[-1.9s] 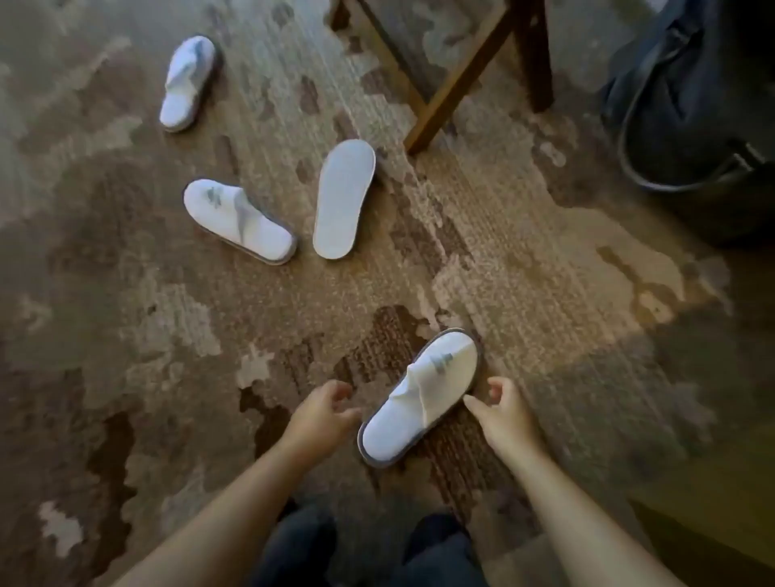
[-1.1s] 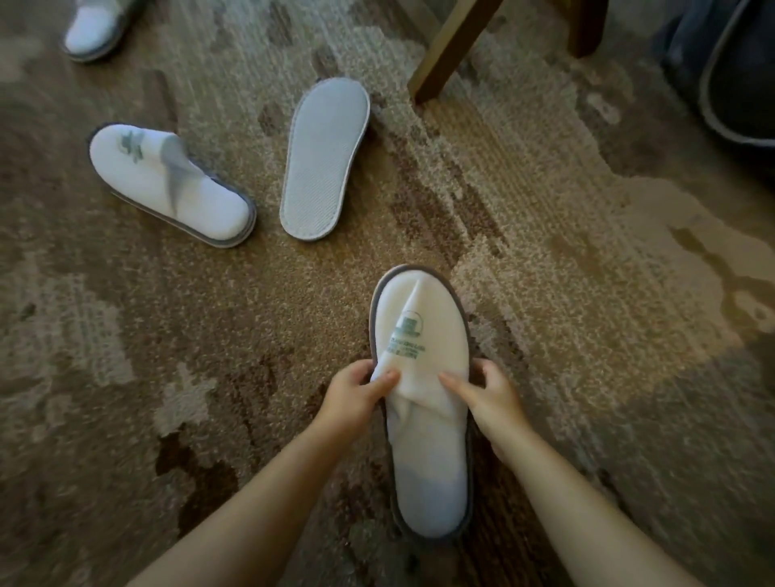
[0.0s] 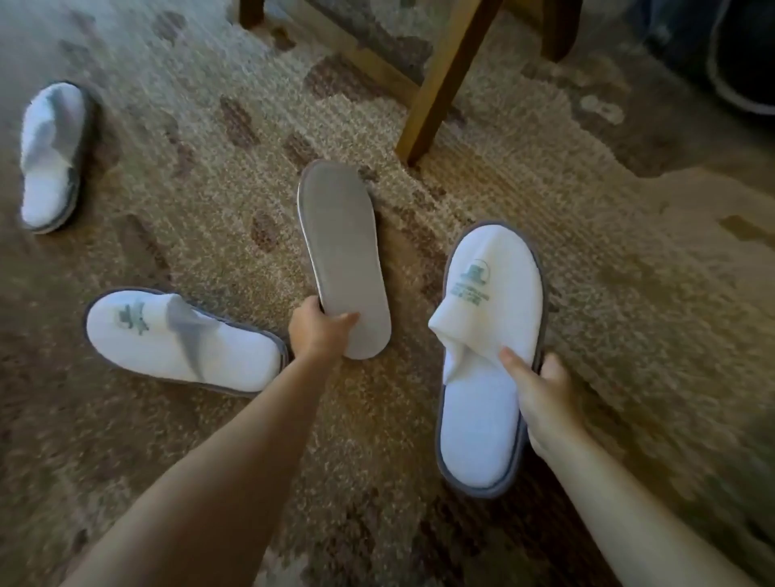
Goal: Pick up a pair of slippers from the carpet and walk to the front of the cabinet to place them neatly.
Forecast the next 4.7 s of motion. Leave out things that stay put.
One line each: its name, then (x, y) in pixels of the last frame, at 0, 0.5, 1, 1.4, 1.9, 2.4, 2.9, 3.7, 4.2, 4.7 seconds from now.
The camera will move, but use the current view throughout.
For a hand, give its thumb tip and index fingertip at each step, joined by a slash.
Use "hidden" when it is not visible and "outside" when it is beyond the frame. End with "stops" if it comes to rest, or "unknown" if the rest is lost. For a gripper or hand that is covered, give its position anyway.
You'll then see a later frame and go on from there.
white hotel slipper: (488, 357) outside hidden hidden hidden hidden hidden hidden hidden hidden
white hotel slipper: (344, 259) (558, 287) hidden hidden hidden hidden hidden hidden hidden hidden
left hand: (354, 310)/(332, 305) (466, 415)/(451, 389) unknown
right hand: (498, 344)/(511, 351) outside unknown

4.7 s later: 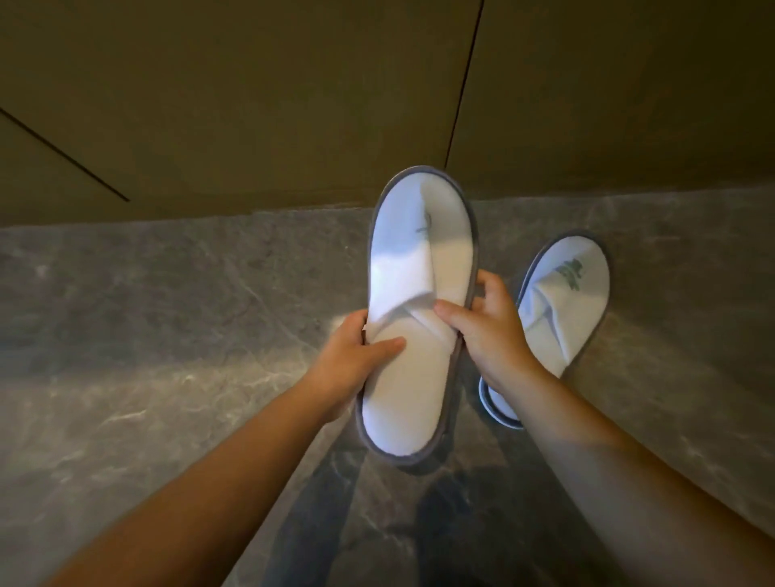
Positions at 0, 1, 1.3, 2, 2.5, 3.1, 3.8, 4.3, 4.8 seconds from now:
white hotel slipper: (550, 327) (549, 328) (586, 323) (596, 320) (596, 320) (596, 320) (563, 299) (563, 285) (739, 292)
white hotel slipper: (418, 315) (422, 307) (420, 315) (457, 308) (455, 302) stops
left hand: (404, 334)/(393, 314) (411, 325)/(401, 307) (409, 332)/(400, 313) (373, 369)/(351, 311) (373, 376)/(354, 312) (456, 370)/(444, 310) (488, 381)/(483, 320) (510, 367)/(494, 305) (611, 372)/(597, 305)
right hand: (430, 297)/(456, 270) (476, 366)/(512, 322) (495, 379)/(525, 330) (466, 322)/(493, 306) (421, 368)/(470, 316) (554, 365)/(590, 342) (543, 352)/(608, 312) (568, 334)/(589, 323) (751, 333)/(757, 330)

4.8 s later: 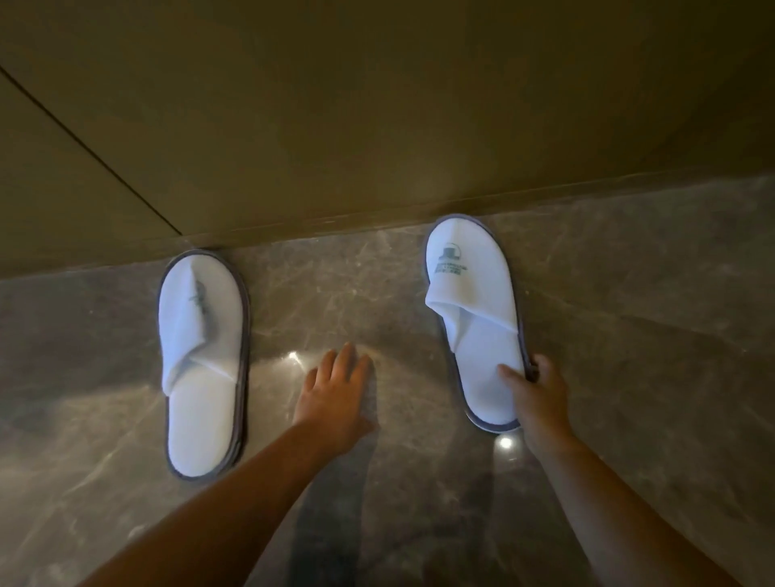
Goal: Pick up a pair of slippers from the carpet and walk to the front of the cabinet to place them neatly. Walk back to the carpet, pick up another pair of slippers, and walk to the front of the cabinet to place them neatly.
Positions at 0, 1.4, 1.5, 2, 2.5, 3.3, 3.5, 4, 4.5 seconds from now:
white hotel slipper: (477, 322) (444, 288) stops
left hand: (378, 417)/(365, 345) (318, 380)/(308, 331) (206, 383)/(207, 324) unknown
right hand: (495, 362)/(511, 356) (426, 380)/(430, 350) (337, 406)/(340, 367) unknown

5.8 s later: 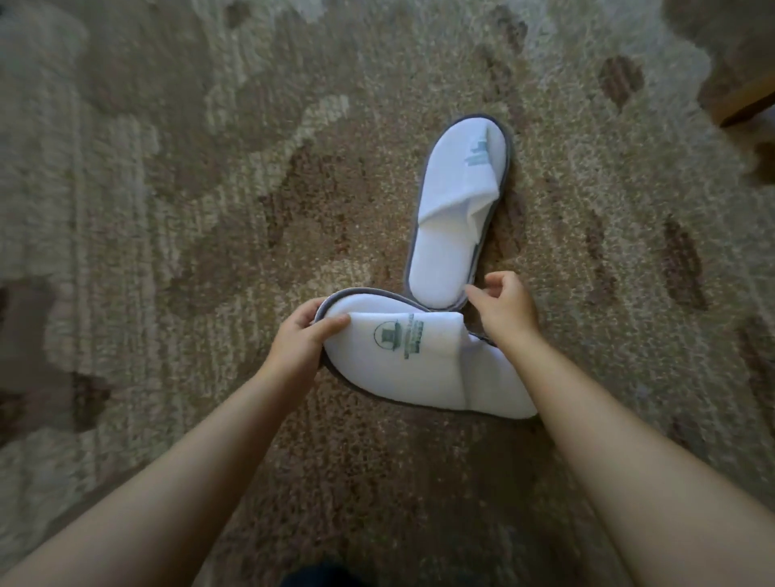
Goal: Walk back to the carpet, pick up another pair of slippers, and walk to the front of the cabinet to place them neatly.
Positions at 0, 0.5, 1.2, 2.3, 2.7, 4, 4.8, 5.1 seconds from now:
white hotel slipper: (430, 357) (412, 369) hidden hidden hidden hidden hidden hidden
left hand: (348, 313)/(354, 304) (328, 335)/(327, 327) unknown
right hand: (462, 285)/(482, 276) (450, 273)/(472, 265) unknown

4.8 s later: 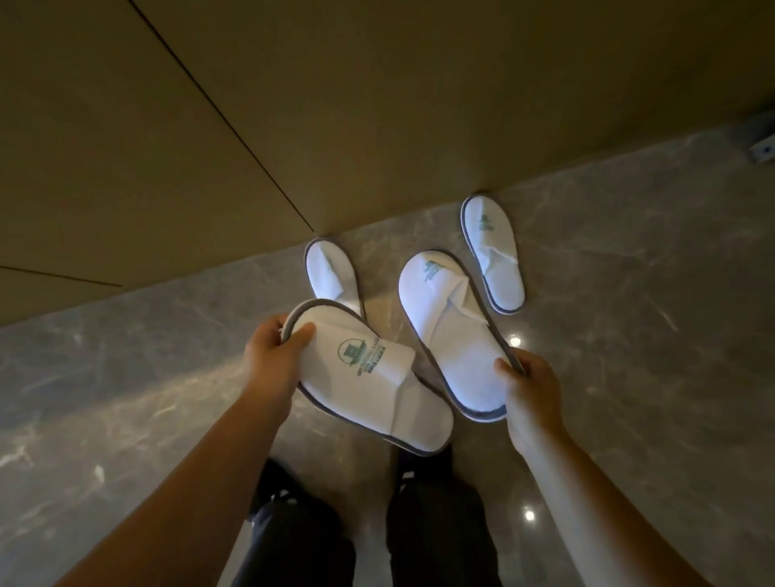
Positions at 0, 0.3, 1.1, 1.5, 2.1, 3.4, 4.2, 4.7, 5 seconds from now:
white hotel slipper: (334, 284) (334, 284) (334, 284) (334, 284) (341, 298) stops
white hotel slipper: (368, 378) (384, 328) (335, 314) (279, 337) (274, 325) (276, 317) stops
white hotel slipper: (457, 335) (438, 296) (430, 275) (430, 275) (430, 275) (430, 275) (422, 272) (399, 280) (403, 280)
left hand: (308, 322)/(307, 323) (344, 284)/(345, 287) (291, 260)/(295, 269) (268, 327)/(266, 318) (296, 347)/(250, 323) (309, 332)/(270, 304) (364, 331)/(344, 288) stops
right hand: (495, 356)/(492, 353) (456, 315)/(460, 311) (335, 281)/(338, 282) (289, 302)/(302, 288) (321, 331)/(347, 295) (323, 322)/(348, 288) (404, 317)/(435, 288) (387, 324)/(415, 293) (389, 323)/(418, 294)

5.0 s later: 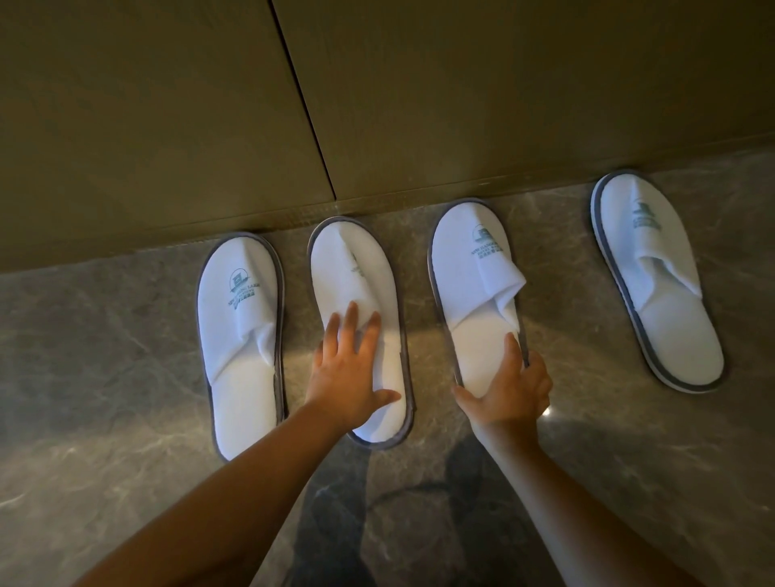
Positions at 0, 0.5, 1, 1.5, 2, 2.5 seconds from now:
white hotel slipper: (656, 281) (656, 281) (656, 281) (650, 274) (586, 290) (594, 289)
left hand: (403, 388)/(376, 306) (406, 386)/(377, 305) (494, 370)/(477, 286) (499, 377)/(482, 291) stops
right hand: (449, 382)/(508, 332) (448, 382)/(507, 331) (551, 348)/(612, 315) (621, 349)/(702, 323) (578, 367)/(650, 333) (577, 364)/(650, 336)

